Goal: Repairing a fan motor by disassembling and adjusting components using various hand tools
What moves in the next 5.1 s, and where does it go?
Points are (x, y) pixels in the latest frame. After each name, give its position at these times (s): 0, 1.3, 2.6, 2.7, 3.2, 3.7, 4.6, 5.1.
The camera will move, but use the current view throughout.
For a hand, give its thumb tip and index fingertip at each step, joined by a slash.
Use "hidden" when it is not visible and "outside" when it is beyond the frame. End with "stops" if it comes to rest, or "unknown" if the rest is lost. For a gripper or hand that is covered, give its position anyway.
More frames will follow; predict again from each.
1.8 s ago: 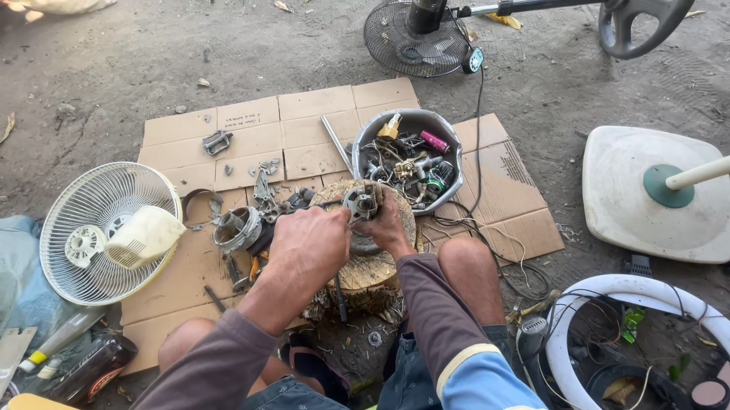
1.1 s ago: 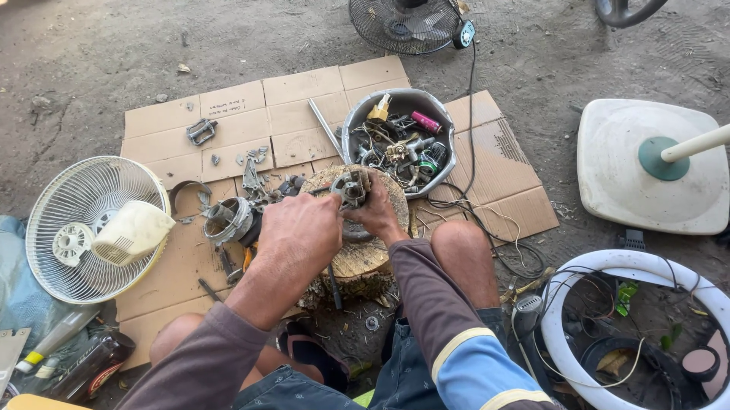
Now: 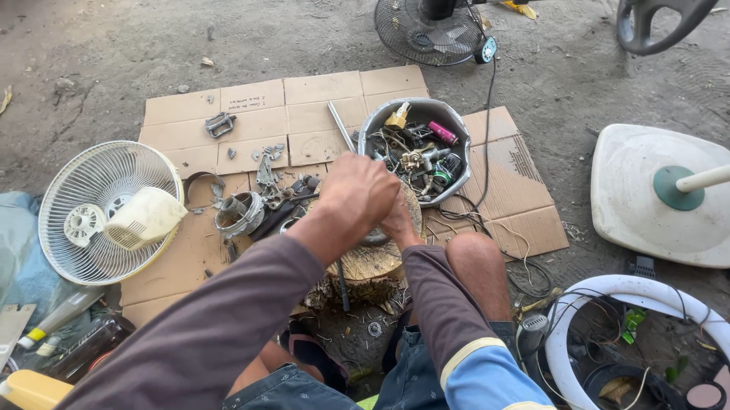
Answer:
grey metal fan motor housing: (374, 231) (367, 213) (370, 214) (370, 211) (371, 213) (372, 213) (366, 223) (367, 217)
left hand: (380, 191)/(365, 200) (363, 159)/(356, 154) (399, 125)/(384, 161) (408, 119)/(389, 157) (409, 111)/(396, 145) (412, 125)/(394, 157) (377, 116)/(382, 140) (380, 159)/(374, 162)
right hand: (356, 203)/(368, 170) (354, 214)/(373, 173) (348, 203)/(369, 173) (347, 202)/(368, 173) (349, 199)/(372, 171) (346, 156)/(372, 127) (346, 215)/(374, 174) (349, 209)/(373, 171)

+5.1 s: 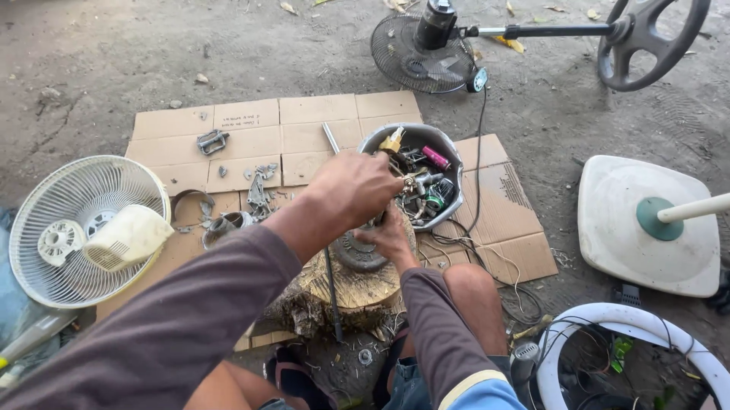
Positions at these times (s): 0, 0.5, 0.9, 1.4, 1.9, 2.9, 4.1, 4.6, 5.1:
left hand: (378, 187)/(372, 189) (370, 186)/(365, 176) (384, 173)/(382, 180) (374, 174)/(381, 163) (378, 170)/(383, 158) (372, 178)/(368, 164) (378, 172)/(377, 169) (385, 179)/(390, 179) (399, 188)/(398, 193)

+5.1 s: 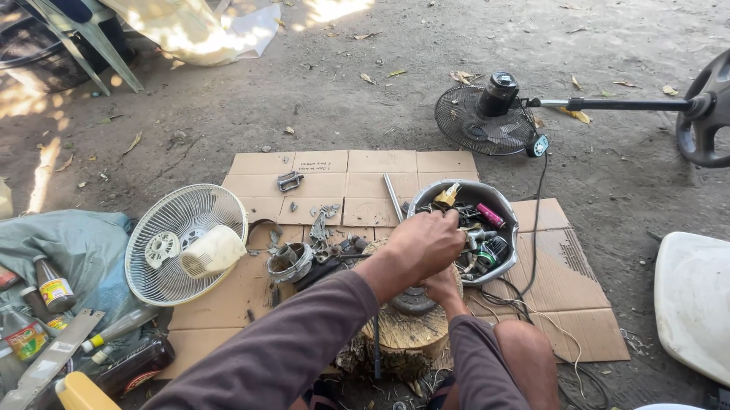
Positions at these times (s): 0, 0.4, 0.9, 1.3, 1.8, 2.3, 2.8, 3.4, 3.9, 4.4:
grey metal fan motor housing: (413, 297) (407, 283) stops
left hand: (445, 234)/(443, 239) (416, 229)/(414, 232) (410, 240)/(416, 224) (409, 230)/(416, 210) (421, 206)/(419, 207) (416, 209)/(420, 208) (416, 216)/(415, 216) (424, 228)/(406, 227) (423, 217)/(407, 225) (424, 221)/(417, 222)

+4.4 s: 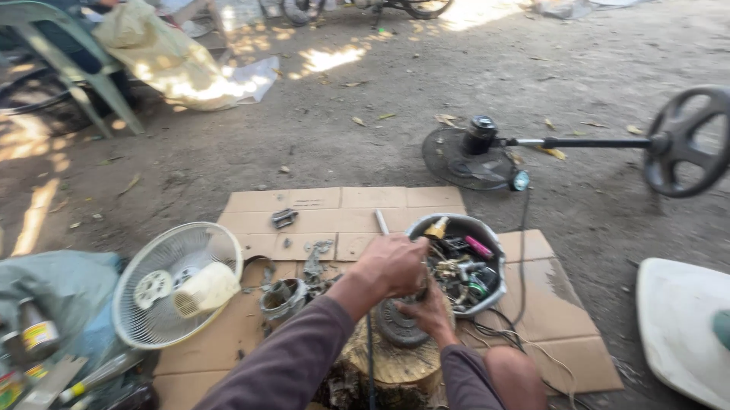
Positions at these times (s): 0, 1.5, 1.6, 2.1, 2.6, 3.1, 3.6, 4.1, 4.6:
dark-handled screwdriver: hidden hidden hidden hidden (416, 252) (400, 261) (406, 269) (409, 265) (409, 258)
left hand: (419, 260)/(412, 261) (415, 256)/(408, 254) (413, 255)/(397, 260) (417, 253)/(407, 254) (401, 260)/(413, 248) (397, 259)/(393, 243) (397, 267)/(373, 261) (406, 252)/(401, 246) (397, 262)/(401, 252)

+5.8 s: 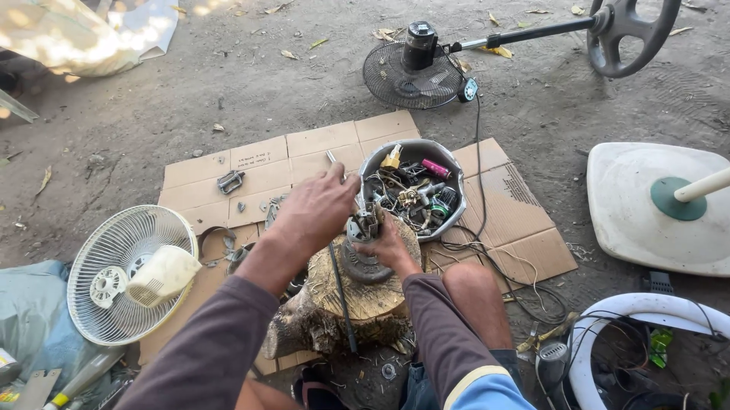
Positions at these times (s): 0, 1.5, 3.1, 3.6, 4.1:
dark-handled screwdriver: (355, 195) (288, 243) (321, 302) (342, 309) (362, 316)
left hand: (349, 199)/(349, 183) (278, 234)/(268, 256) (334, 308)/(340, 279) unknown
right hand: (343, 250)/(371, 210) (347, 250)/(373, 211) (353, 257)/(372, 205) (360, 252)/(377, 216) (364, 259)/(372, 213)

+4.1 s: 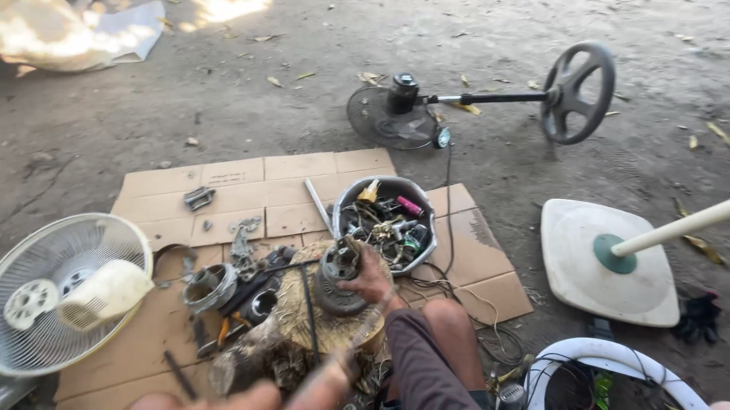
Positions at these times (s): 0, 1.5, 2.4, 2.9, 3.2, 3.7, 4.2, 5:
dark-handled screwdriver: (348, 347) (311, 254) (323, 240) (328, 231) (336, 224) (338, 226) (351, 236) (352, 211)
left hand: (308, 408)/(319, 348) (319, 255)/(310, 245) (328, 246)/(320, 238) (330, 234)/(323, 227) (338, 225)/(331, 217) (337, 220)/(330, 214) (350, 246)/(346, 235) (362, 216)/(343, 212)
right hand: (337, 286)/(349, 239) (336, 267)/(344, 239) (334, 268)/(343, 239) (331, 269)/(343, 241) (328, 268)/(343, 241) (336, 267)/(345, 240) (336, 266)/(345, 239) (330, 276)/(353, 242)

